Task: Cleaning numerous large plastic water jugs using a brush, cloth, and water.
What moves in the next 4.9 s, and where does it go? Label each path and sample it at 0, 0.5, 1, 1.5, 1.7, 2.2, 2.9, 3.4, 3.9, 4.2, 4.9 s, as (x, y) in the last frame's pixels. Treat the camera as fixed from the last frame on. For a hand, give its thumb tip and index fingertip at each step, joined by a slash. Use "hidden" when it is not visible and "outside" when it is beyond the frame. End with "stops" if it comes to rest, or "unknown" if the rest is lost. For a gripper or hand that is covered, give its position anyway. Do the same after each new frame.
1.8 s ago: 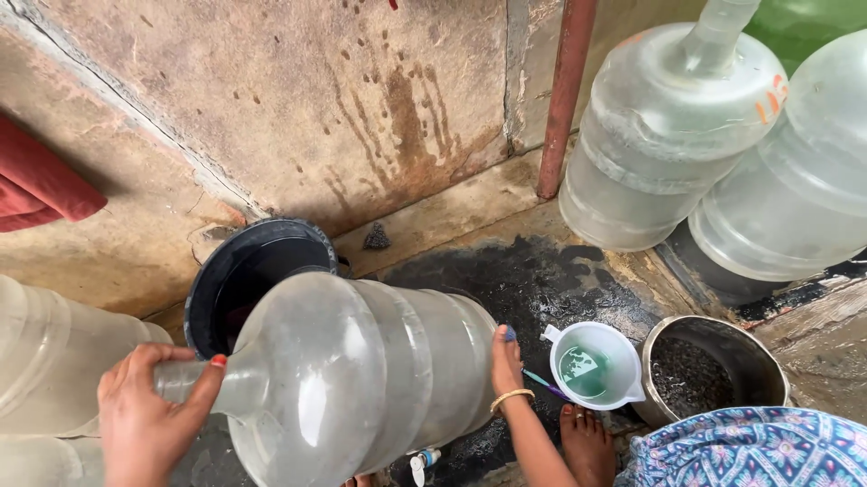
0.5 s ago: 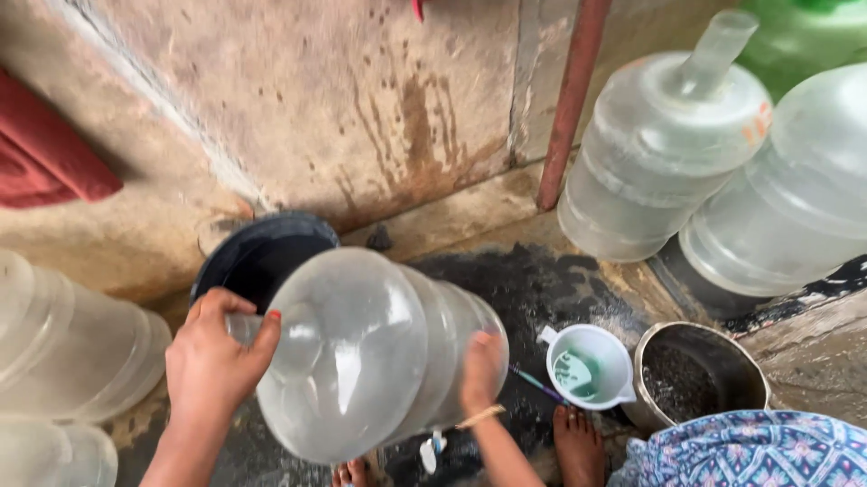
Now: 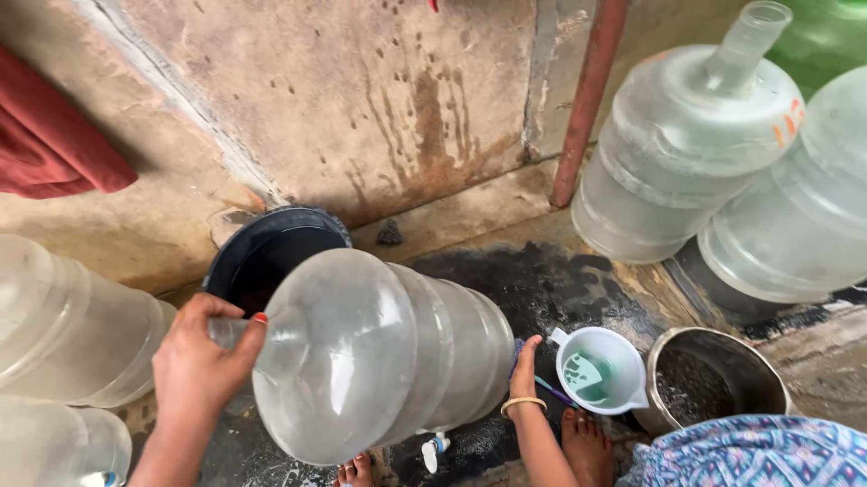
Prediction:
large clear water jug with tap: (377, 353) (365, 354) (356, 341) (350, 355) (349, 360) (339, 367) (348, 354) (364, 345) (366, 358) stops
blue scrubbing cloth: (518, 354) (422, 337) (318, 388) (351, 372) (368, 347) (410, 282) (447, 303) (475, 291) (441, 289) (427, 295) (385, 312)
left hand: (260, 322)/(232, 319) (276, 312)/(246, 300) (315, 292)/(286, 276) (322, 289)/(292, 272) (322, 290)/(291, 275) (314, 296)/(289, 280) (277, 311)/(257, 295) (258, 331)/(239, 316) (243, 350)/(227, 333) (249, 336)/(233, 324) (235, 329)/(211, 325)
right hand: (538, 338)/(518, 336) (398, 364)/(422, 318) (332, 406)/(317, 387) (307, 416)/(302, 368) (239, 404)/(235, 354) (390, 314)/(400, 268) (460, 329)/(470, 279) (484, 294)/(475, 289) (455, 282)/(447, 283) (525, 338)/(498, 354) (397, 328)/(405, 297)

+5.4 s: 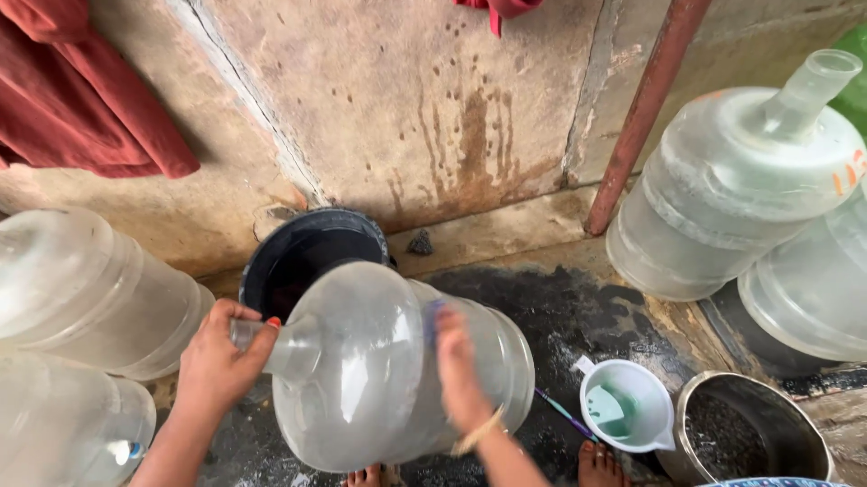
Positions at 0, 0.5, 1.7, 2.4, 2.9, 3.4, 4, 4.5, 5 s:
large clear water jug with tap: (393, 367) (390, 376) (396, 359) (407, 385) (398, 371) (402, 370) (402, 360) (409, 373) (403, 360)
blue scrubbing cloth: (433, 322) hidden (427, 327) (549, 364) (416, 342) (402, 322) (445, 325) (438, 320) (431, 314)
left hand: (274, 328)/(249, 322) (273, 348)/(258, 296) (291, 310)/(277, 298) (294, 348)/(256, 318) (284, 334)/(252, 326) (281, 324)/(260, 325) (283, 316)/(260, 320) (298, 337)/(285, 296) (286, 315)/(259, 311)
right hand: (462, 336)/(451, 317) (553, 372)/(517, 397) (449, 353)/(447, 302) (557, 324)/(529, 353) (417, 368)/(431, 339) (421, 362)/(426, 306) (447, 382)/(460, 328) (557, 371)/(539, 376) (439, 359)/(446, 312)

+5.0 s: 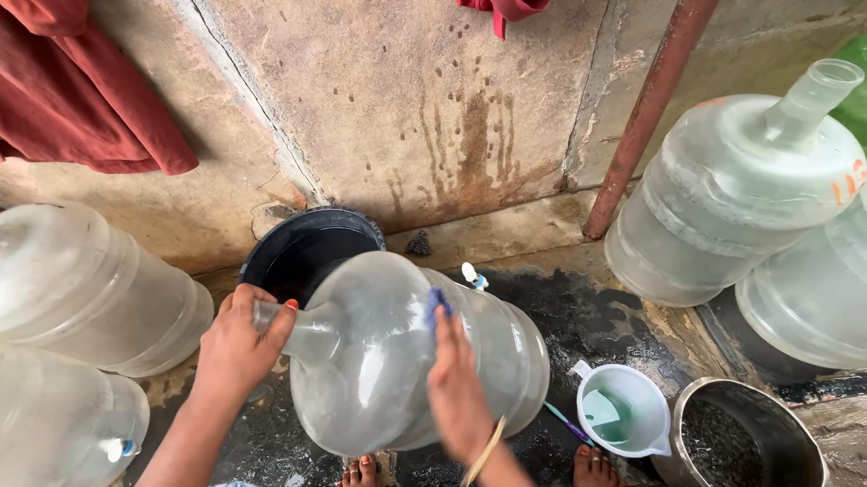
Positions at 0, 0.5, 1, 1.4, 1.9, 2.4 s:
blue scrubbing cloth: (438, 310) (479, 304) (489, 331) (536, 323) (526, 296) (532, 297)
left hand: (292, 308)/(265, 303) (296, 315)/(275, 301) (286, 317)/(270, 304) (294, 331)/(281, 309) (322, 332)/(308, 311) (324, 329)/(312, 307)
right hand: (446, 355)/(452, 308) (518, 323)/(496, 315) (510, 329)/(492, 327) (540, 323)/(543, 319) (515, 309)/(517, 300) (518, 306)/(529, 295)

